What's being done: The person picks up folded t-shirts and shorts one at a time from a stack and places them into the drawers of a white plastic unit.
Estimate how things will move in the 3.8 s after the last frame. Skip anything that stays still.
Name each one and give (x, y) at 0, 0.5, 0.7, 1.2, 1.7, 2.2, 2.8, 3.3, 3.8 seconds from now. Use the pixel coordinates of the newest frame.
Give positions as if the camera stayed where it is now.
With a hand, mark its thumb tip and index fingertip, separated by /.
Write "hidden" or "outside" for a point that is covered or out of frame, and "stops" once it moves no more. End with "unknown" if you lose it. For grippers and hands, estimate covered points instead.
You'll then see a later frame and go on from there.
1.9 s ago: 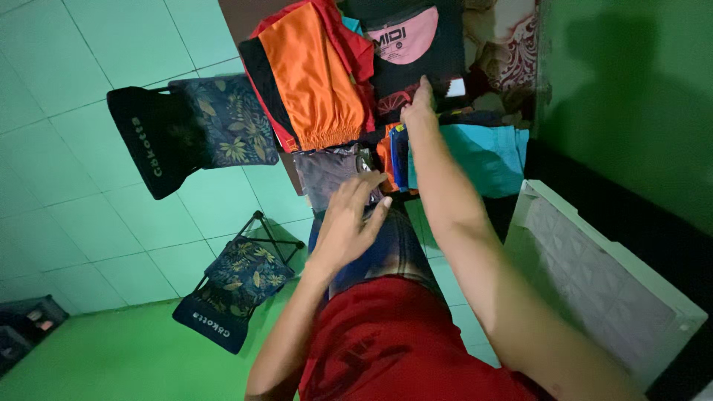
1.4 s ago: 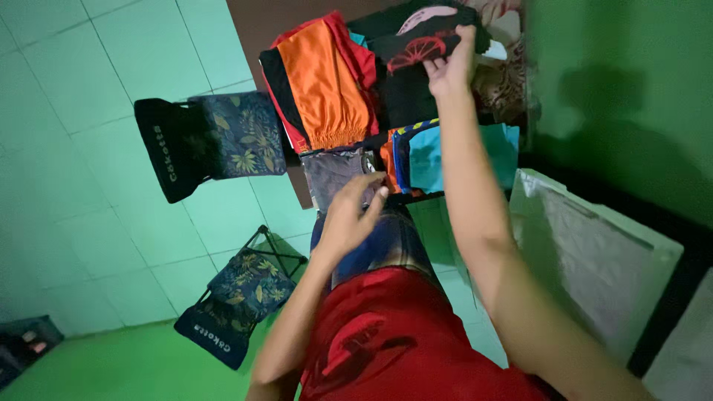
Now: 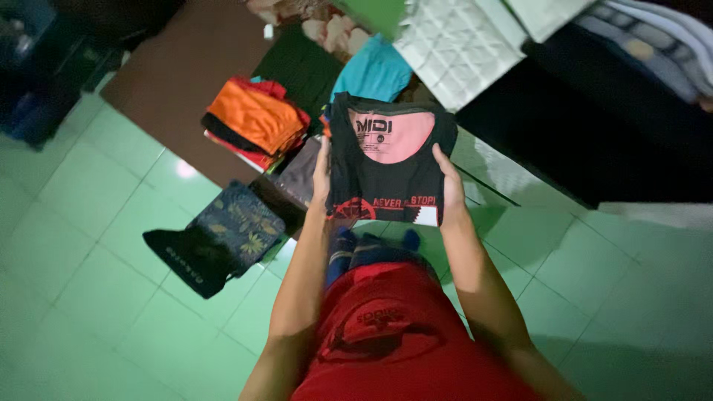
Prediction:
black t-shirt with red print: (387, 167) (529, 87) (593, 25) outside outside outside outside outside outside
left hand: (328, 138)/(354, 127) (482, 43)/(485, 48) outside outside outside outside outside outside outside
right hand: (434, 145)/(410, 137) (576, 78)/(546, 70) (651, 19)/(603, 15) outside outside outside outside outside outside

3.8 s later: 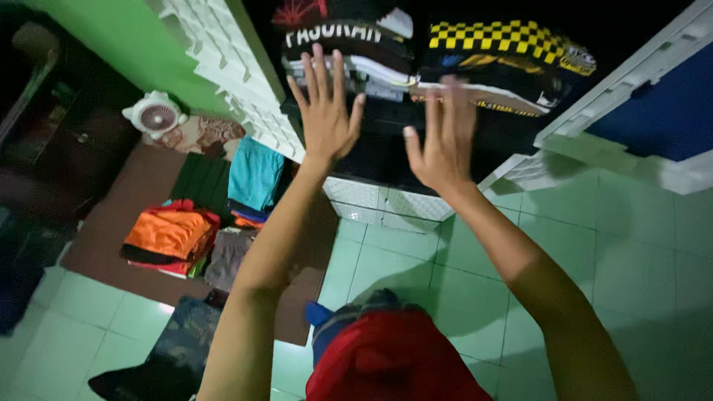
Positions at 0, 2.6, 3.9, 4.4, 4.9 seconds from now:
left hand: (362, 93)/(336, 51) (349, 83)/(305, 55) (339, 240)/(314, 211) (252, 360)/(234, 338) outside
right hand: (411, 126)/(438, 81) (391, 63)/(388, 37) (419, 393)/(391, 370) (283, 351)/(277, 339) outside

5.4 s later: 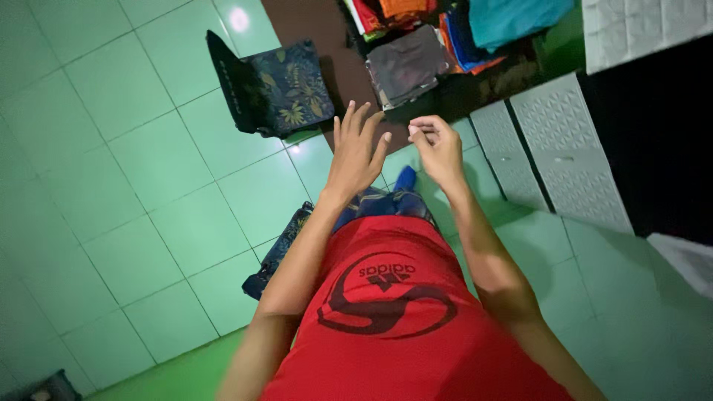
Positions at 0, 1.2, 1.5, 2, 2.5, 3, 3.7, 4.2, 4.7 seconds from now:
orange and black shorts: (405, 7) (366, 31) (366, 29) (376, 11) (402, 113) (489, 113) (680, 163) outside outside
left hand: (387, 137)/(380, 113) (342, 121)/(335, 108) (345, 128)/(339, 116) (365, 90)/(386, 93) (381, 100)/(412, 90) (455, 86)/(490, 88) (630, 95)/(635, 111) (710, 95)/outside outside
right hand: (412, 129)/(413, 122) (363, 86)/(375, 66) (370, 82)/(379, 66) (397, 47)/(405, 25) (437, 192)/(460, 161) (555, 153)/(533, 130) (701, 205)/(687, 187) outside outside

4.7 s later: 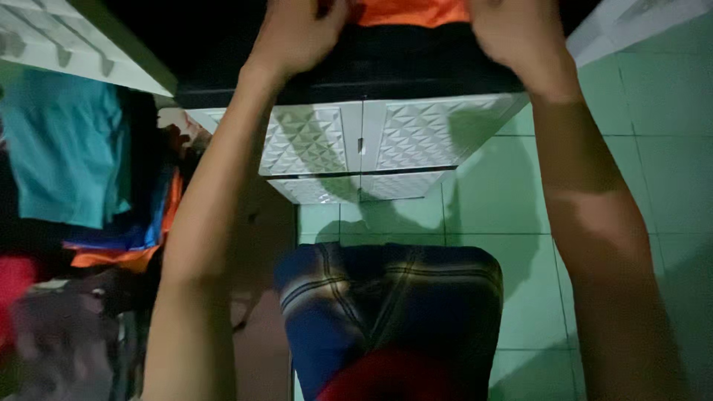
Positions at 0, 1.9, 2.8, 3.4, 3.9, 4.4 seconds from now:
turquoise shorts: (67, 150) (67, 150) (67, 150) (83, 188) (86, 199) (12, 266)
left hand: (337, 6)/(335, 3) outside (133, 226)/(66, 220) (143, 230)/(76, 221) (135, 239)/(53, 246) (141, 243)/(136, 218)
right hand: outside/(482, 7) outside (89, 156)/(95, 124) (70, 151)/(68, 121) (48, 155)/(62, 157) outside

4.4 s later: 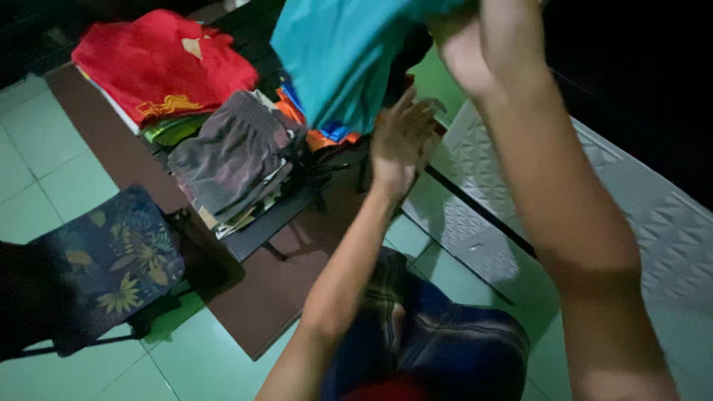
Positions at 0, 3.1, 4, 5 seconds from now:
turquoise shorts: (345, 50) outside outside outside
left hand: (406, 116)/(409, 94) outside (696, 77)/outside outside

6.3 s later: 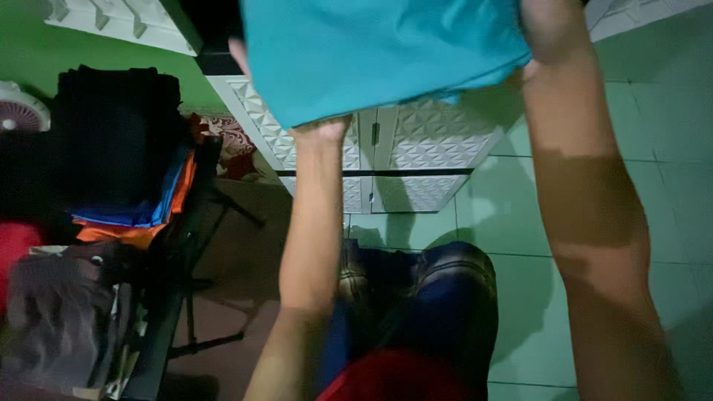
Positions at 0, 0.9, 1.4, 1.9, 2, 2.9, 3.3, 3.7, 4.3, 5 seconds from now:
turquoise shorts: (379, 47) outside outside hidden hidden hidden hidden hidden hidden hidden
left hand: (230, 51)/(275, 53) outside outside outside outside unknown

